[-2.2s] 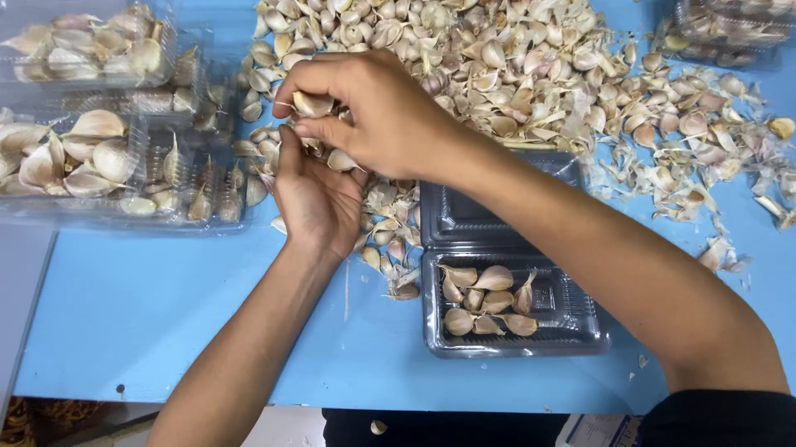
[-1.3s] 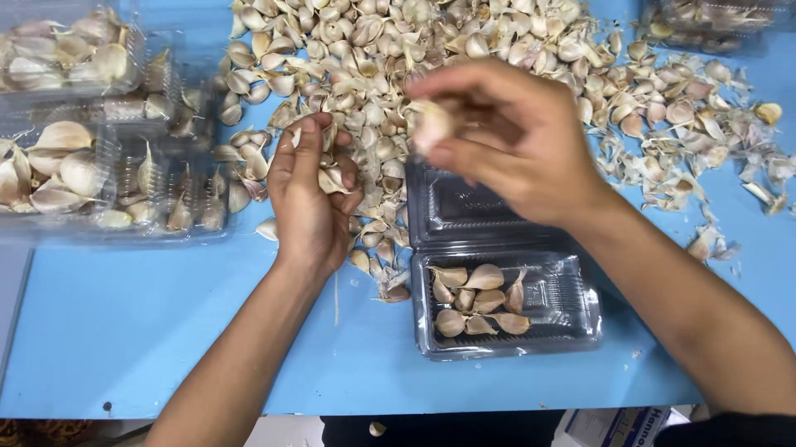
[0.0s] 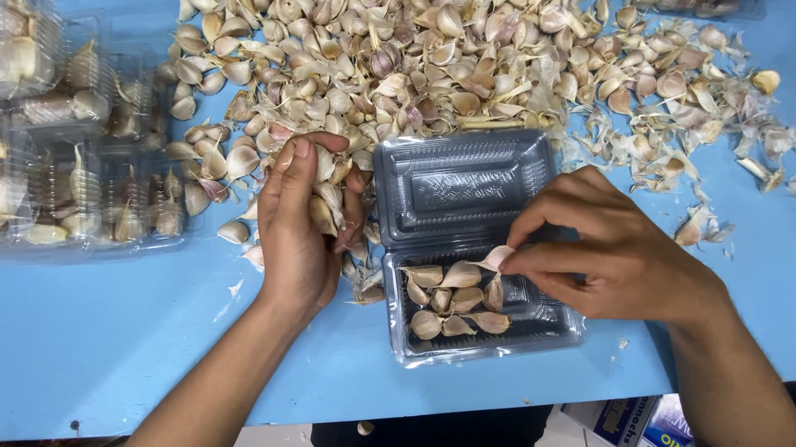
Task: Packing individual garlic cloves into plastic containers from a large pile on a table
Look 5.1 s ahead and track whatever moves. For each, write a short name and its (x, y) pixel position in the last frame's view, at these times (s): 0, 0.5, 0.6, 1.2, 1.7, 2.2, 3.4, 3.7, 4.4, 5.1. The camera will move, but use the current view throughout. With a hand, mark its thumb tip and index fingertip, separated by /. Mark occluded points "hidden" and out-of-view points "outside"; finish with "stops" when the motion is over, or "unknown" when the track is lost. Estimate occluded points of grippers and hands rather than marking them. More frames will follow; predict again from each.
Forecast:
pinkish garlic clove: (498, 258) (490, 269) (492, 274) hidden hidden hidden hidden hidden hidden (497, 281)
pale garlic clove with pointed tip: hidden (352, 171) (354, 174) (455, 264) (470, 269) (472, 274) (478, 261) (478, 267) (477, 255) (481, 255)
handful of garlic cloves: (327, 195) (353, 205) (354, 207) (407, 271) (418, 283) (419, 290) (428, 285) (429, 289) (402, 265) (419, 292)
left hand: (303, 141)/(339, 151) (352, 162)/(370, 152) (357, 165)/(366, 155) (463, 283)/(442, 260) (470, 282)/(471, 260) (470, 291)/(478, 250) (470, 279)/(479, 238) (473, 282)/(455, 263) (460, 275)/(453, 267) (470, 275)/(459, 254)
right hand: (511, 266)/(502, 270) (505, 270)/(493, 273) (509, 276)/(491, 275) (476, 288)/(466, 241) (484, 279)/(484, 258) (493, 284)/(500, 273) (500, 267)/(501, 251) (505, 268)/(501, 253) (543, 294)/(528, 288) (671, 111)/(635, 86)

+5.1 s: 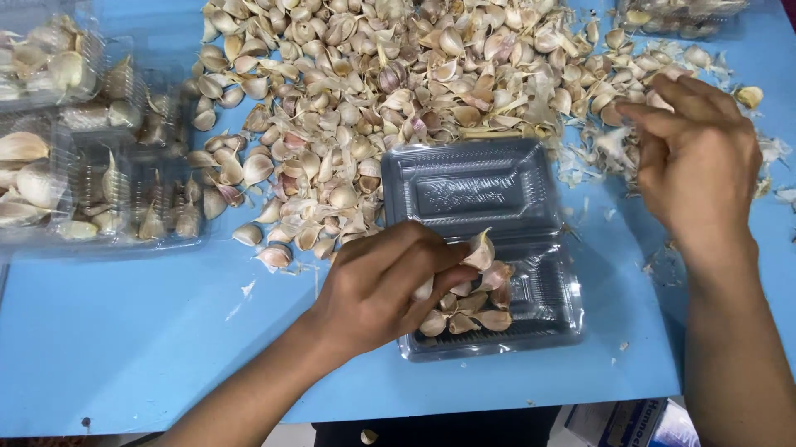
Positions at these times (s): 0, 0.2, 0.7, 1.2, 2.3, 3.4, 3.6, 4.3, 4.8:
pale garlic clove with pointed tip: (480, 252) (476, 245) (474, 242) (466, 233) (483, 250) (482, 255) (490, 243) (481, 264) (492, 264)
handful of garlic cloves: (423, 287) (425, 288) (415, 281) (404, 274) (422, 276) (424, 289) (417, 287) (412, 285) (409, 283)
left hand: (470, 271)/(460, 251) (467, 255)/(448, 255) (459, 260)/(454, 257) (457, 254)/(444, 245) (474, 270)/(467, 269) (477, 280)/(470, 276) (472, 263)/(464, 258) (462, 266)/(458, 257) (453, 257)/(451, 255)
right hand: (658, 127)/(623, 104) (570, 171)/(565, 162) (495, 248)/(503, 240) (581, 176)/(591, 184) (504, 272)/(513, 261) (501, 276)/(505, 250) (507, 258)/(510, 230) (493, 273)/(488, 250) (510, 278)/(508, 254)

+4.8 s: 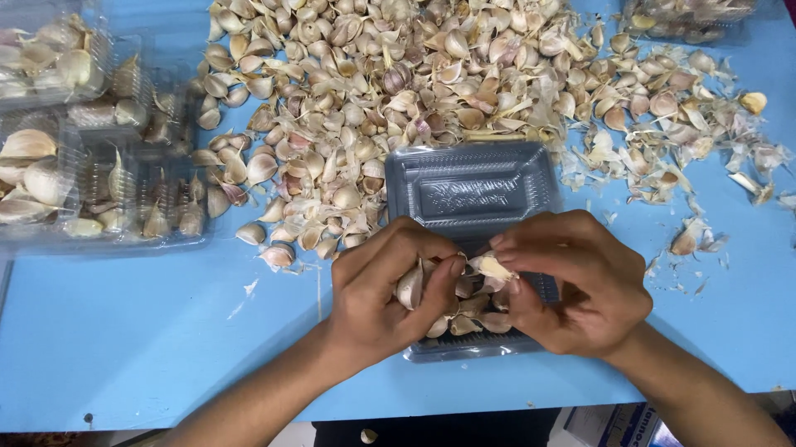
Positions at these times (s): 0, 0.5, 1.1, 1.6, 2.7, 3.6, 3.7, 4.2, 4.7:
pale garlic clove with pointed tip: (494, 267) (501, 266) (538, 222) (528, 256) (483, 274) hidden hidden hidden (477, 270)
brownish garlic clove: hidden hidden hidden hidden hidden (460, 285) (462, 287) (479, 259) (492, 234)
handful of garlic cloves: (410, 284) (392, 272) (349, 209) (380, 228) (345, 204) (414, 260) (413, 263) (385, 244) (326, 217)
left hand: (455, 259)/(453, 257) (441, 245)/(435, 248) (366, 173)/(369, 163) (431, 221)/(430, 207) (354, 189)/(330, 188) (467, 253)/(480, 236) (464, 254)/(484, 238) (436, 226)/(454, 235) (299, 172)/(327, 189)
right hand: (511, 280)/(509, 257) (495, 282)/(519, 271) (531, 224)/(539, 202) (527, 262)/(516, 241) (483, 283)/(482, 268) (457, 297)/(468, 267) (458, 299)/(465, 272) (494, 266)/(504, 245) (510, 241)/(514, 226)

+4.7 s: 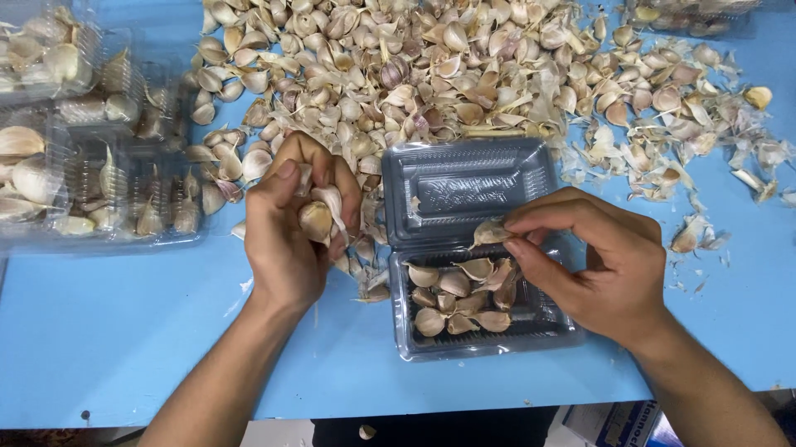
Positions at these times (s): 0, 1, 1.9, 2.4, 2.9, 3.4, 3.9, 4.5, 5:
brownish garlic clove: (491, 232) (530, 266) stops
smooth pale pink garlic clove: hidden (393, 179) (512, 260) (530, 255) (528, 286) hidden hidden (525, 294) (525, 294)
garlic clove with papery skin: hidden hidden hidden (371, 175) (411, 191) (474, 266) (472, 268) (456, 259) (474, 268)
handful of garlic cloves: (321, 215) (338, 206) (377, 239) (354, 224) (368, 203) (406, 277) (405, 275) (390, 266) (404, 284)
left hand: (292, 169)/(321, 186) (381, 175)/(402, 173) (418, 226)/(429, 217) (353, 166)/(355, 156) (393, 193)/(419, 174) (461, 281)/(467, 247) (459, 283)/(458, 254) (440, 264)/(457, 241) (469, 281)/(482, 259)
right hand: (509, 239)/(515, 224) (546, 271)/(526, 260) (538, 263)/(541, 239) (549, 246)/(559, 242) (548, 290)/(554, 289) (484, 289)/(494, 250) (509, 273)/(508, 258) (572, 210)/(583, 204) (575, 183)/(575, 171)

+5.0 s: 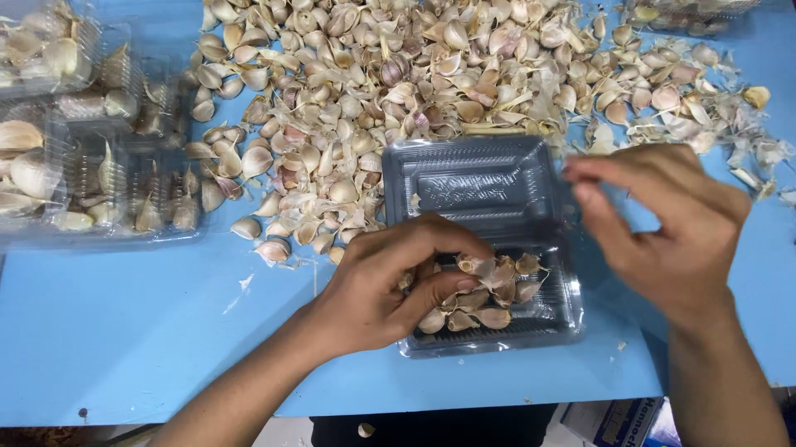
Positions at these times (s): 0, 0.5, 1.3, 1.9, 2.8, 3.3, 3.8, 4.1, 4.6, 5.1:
garlic clove with papery skin: (475, 264) (485, 275) (491, 274) (489, 274) (491, 282) (490, 281) (494, 281) (496, 275) (504, 279) (496, 275)
left hand: (470, 277)/(483, 256) (476, 281)/(486, 260) (470, 275)/(489, 258) (474, 278)/(492, 259) (475, 283)/(495, 269) (474, 281)/(492, 265) (479, 285)/(490, 264) (478, 285)/(489, 255) (481, 294)/(509, 264) (474, 279)/(483, 265)
right hand: (576, 180)/(576, 169) (505, 273)/(510, 263) (502, 295)/(511, 250) (554, 227)/(563, 222) (516, 274)/(521, 265) (507, 277)/(511, 274) (623, 161)/(627, 165) (543, 240)/(541, 198) (502, 277)/(513, 278) (653, 154)/(614, 142)

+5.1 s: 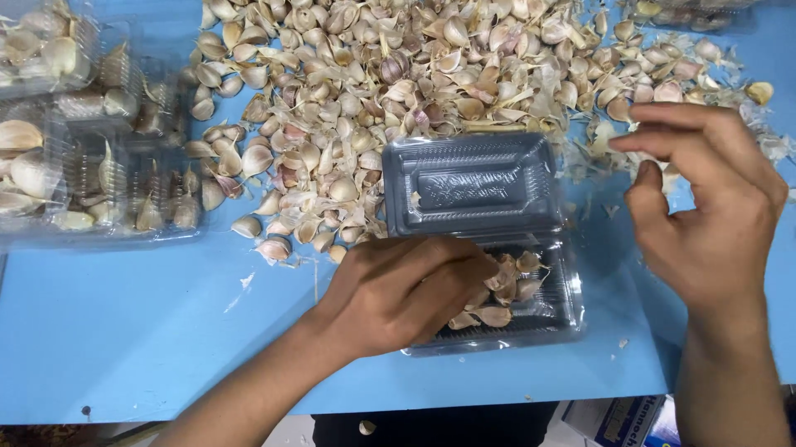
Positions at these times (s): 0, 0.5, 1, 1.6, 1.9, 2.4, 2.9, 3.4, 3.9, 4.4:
clear plastic clamshell container: (480, 241) (480, 241) (480, 241) (486, 243) (490, 246) (489, 288) (489, 294) (494, 292) (494, 277) (490, 292)
garlic clove with papery skin: (498, 276) (533, 294) (536, 306) stops
left hand: (476, 280)/(485, 266) (482, 279)/(488, 252) (364, 159)/(351, 145) (401, 183)/(394, 133) (348, 149)/(365, 121) (435, 228)/(432, 213) (458, 311)/(454, 240) (446, 343)/(469, 246) (424, 206)/(396, 131) (436, 215)/(427, 181)
right hand: (656, 155)/(617, 143) (543, 303)/(527, 276) (568, 199)/(565, 178) (546, 165)/(551, 123) (631, 145)/(605, 149) (557, 299)/(534, 248) (547, 303)/(514, 231) (566, 324)/(518, 229) (554, 336)/(569, 135) (540, 341)/(653, 141)

